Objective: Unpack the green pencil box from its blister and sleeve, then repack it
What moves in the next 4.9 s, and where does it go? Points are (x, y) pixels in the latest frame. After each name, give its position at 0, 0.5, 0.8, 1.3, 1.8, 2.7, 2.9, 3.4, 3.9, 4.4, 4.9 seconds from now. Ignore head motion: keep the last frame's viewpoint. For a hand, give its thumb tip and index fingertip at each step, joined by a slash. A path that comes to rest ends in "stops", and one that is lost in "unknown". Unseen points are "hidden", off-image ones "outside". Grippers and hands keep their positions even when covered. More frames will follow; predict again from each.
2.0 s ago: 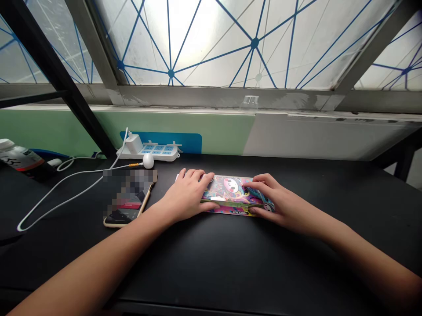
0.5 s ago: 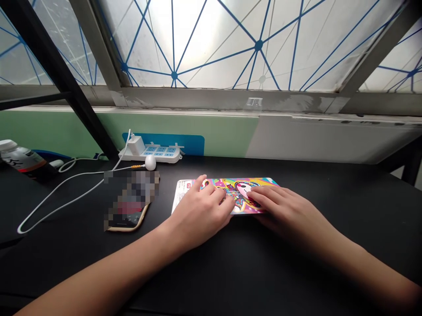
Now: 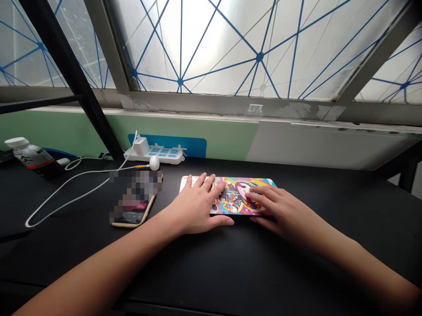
green pencil box with cartoon lids: hidden hidden hidden hidden hidden hidden hidden (216, 191) (213, 184) (219, 181) (222, 184)
colorful printed backing card: (231, 196) (230, 193) (231, 194) (233, 193) (234, 192) (259, 196) (259, 194) (294, 200) (307, 194) (246, 237) (234, 226)
clear plastic blister tray: hidden hidden hidden hidden hidden hidden hidden (217, 191) (219, 186) (226, 182) (227, 185)
left hand: (233, 221)/(225, 182) (226, 215)/(221, 178) (226, 214)/(221, 178) (218, 214)/(219, 176) (217, 215)/(218, 174) (221, 215)/(220, 176) (219, 212)/(219, 172) (228, 214)/(218, 178) (206, 187)/(202, 174) (216, 186)/(216, 178) (217, 190)/(219, 180)
right hand: (254, 214)/(244, 197) (245, 225)/(235, 193) (233, 228)/(225, 196) (210, 224)/(204, 191) (216, 229)/(209, 193) (221, 227)/(219, 188) (204, 217)/(201, 188) (256, 204)/(241, 187) (281, 191)/(255, 178) (192, 264)/(186, 231) (197, 235)/(192, 235)

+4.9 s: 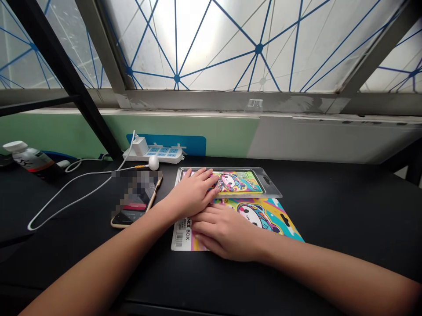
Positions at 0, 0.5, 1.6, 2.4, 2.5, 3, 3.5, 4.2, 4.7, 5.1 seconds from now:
green pencil box with cartoon lids: (222, 183) (221, 181) (239, 180) (239, 224) (240, 223) (247, 230) (246, 225) (237, 219) (230, 218) (230, 217)
left hand: (218, 189)/(220, 178) (224, 216)/(221, 177) (217, 188)/(213, 172) (197, 241)/(196, 204) (197, 241)/(195, 201) (198, 250)/(191, 199) (195, 239)/(194, 214) (195, 234)/(191, 204) (195, 236)/(191, 198) (193, 229)/(185, 194)
right hand: (198, 235)/(193, 235) (238, 183)/(238, 173) (271, 188)/(269, 173) (273, 244)/(266, 215) (275, 247)/(267, 214) (291, 196)/(285, 199) (294, 243)/(284, 210) (283, 219)/(275, 202) (229, 201)/(226, 200) (232, 196)/(230, 196)

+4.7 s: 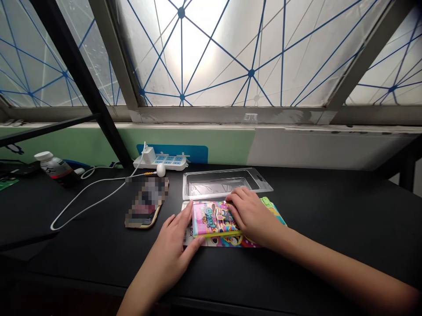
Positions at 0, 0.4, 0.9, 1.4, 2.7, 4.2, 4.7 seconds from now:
green pencil box with cartoon lids: (229, 219) (230, 218) (237, 225) (236, 221) (225, 184) (216, 190) (219, 198)
colorful printed backing card: (235, 232) (235, 232) (235, 232) (235, 232) (235, 232) (285, 214) (289, 216)
clear plastic blister tray: (226, 183) (226, 183) (226, 183) (226, 183) (226, 183) (222, 187) (226, 194)
left hand: (199, 234)/(196, 201) (197, 228)/(190, 197) (200, 237)/(193, 207) (180, 224)/(186, 204) (210, 192)/(199, 173) (212, 190)/(208, 197) (214, 196)/(209, 194)
right hand: (229, 204)/(226, 204) (231, 199)/(230, 200) (295, 294)/(275, 246) (278, 231)/(271, 209) (254, 189)/(248, 177) (272, 189)/(287, 199) (263, 194)/(265, 200)

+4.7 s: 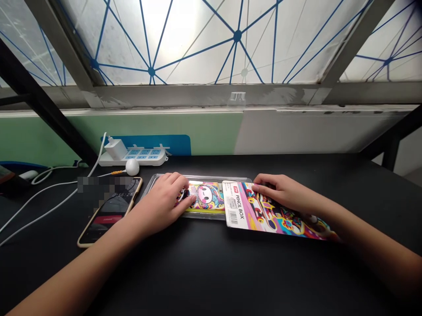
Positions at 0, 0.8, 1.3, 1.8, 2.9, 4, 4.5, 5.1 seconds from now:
green pencil box with cartoon lids: (201, 197) (203, 197) (214, 206) (213, 204) hidden (211, 195) (215, 199) (220, 198)
colorful printed backing card: (280, 211) (298, 195) (279, 209) (286, 206) (229, 203) (213, 205) (218, 223) (219, 177)
clear plastic blister tray: (204, 197) (207, 199) (218, 207) (217, 206) hidden (211, 196) (217, 201) (222, 198)
left hand: (194, 196)/(189, 193) (194, 198)/(190, 188) (209, 207)/(207, 193) (162, 163)/(175, 166) (172, 186)/(172, 164) (152, 156)/(171, 171) (200, 218)/(200, 188) (202, 213)/(216, 189)
right hand: (251, 188)/(254, 193) (269, 177)/(271, 179) (248, 184)/(251, 190) (263, 197)/(260, 189) (245, 184)/(244, 176) (259, 203)/(267, 210) (242, 221)/(243, 222) (237, 199)/(243, 178)

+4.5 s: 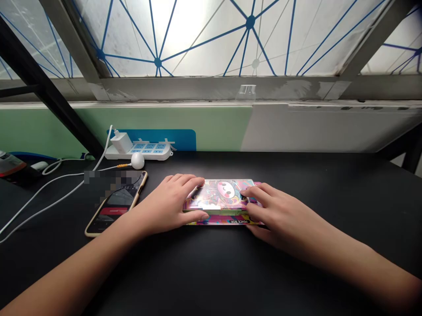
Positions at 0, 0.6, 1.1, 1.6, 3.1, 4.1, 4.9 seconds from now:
green pencil box with cartoon lids: (221, 196) (226, 195) (226, 195) (223, 196) hidden hidden (202, 196)
colorful printed backing card: (223, 220) (225, 174) (226, 170) (224, 184) (220, 190) (232, 195) (291, 193)
clear plastic blister tray: (223, 197) (231, 195) (233, 195) (226, 198) hidden hidden (198, 199)
left hand: (205, 214)/(205, 184) (207, 210)/(222, 186) (215, 213)/(215, 170) (206, 203)/(200, 192) (207, 214)/(202, 173) (200, 225)/(202, 173) (201, 225)/(201, 177)
right hand: (248, 219)/(249, 220) (244, 196)/(250, 176) (256, 192)/(252, 175) (250, 202)/(241, 191) (234, 229)/(226, 187) (198, 241)/(181, 197) (274, 223)/(256, 194)

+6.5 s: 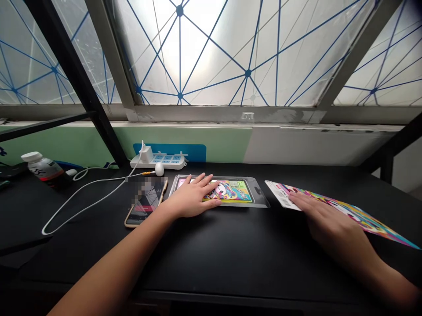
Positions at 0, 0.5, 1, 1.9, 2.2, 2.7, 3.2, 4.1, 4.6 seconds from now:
green pencil box with cartoon lids: (219, 192) (226, 187) (224, 187) (225, 187) (224, 186) (236, 226) (237, 230) (241, 227) (236, 228)
colorful printed backing card: (333, 209) (250, 241) (236, 226) (238, 238) stops
clear plastic blister tray: (221, 192) (231, 188) stops
right hand: (310, 217)/(292, 197) (220, 274)/(204, 250) (217, 226)/(215, 228) (238, 193)/(240, 181) (238, 192)/(242, 178) (280, 241)/(266, 236) (272, 247)/(264, 219) (288, 251)/(272, 212) (273, 217)/(277, 231)

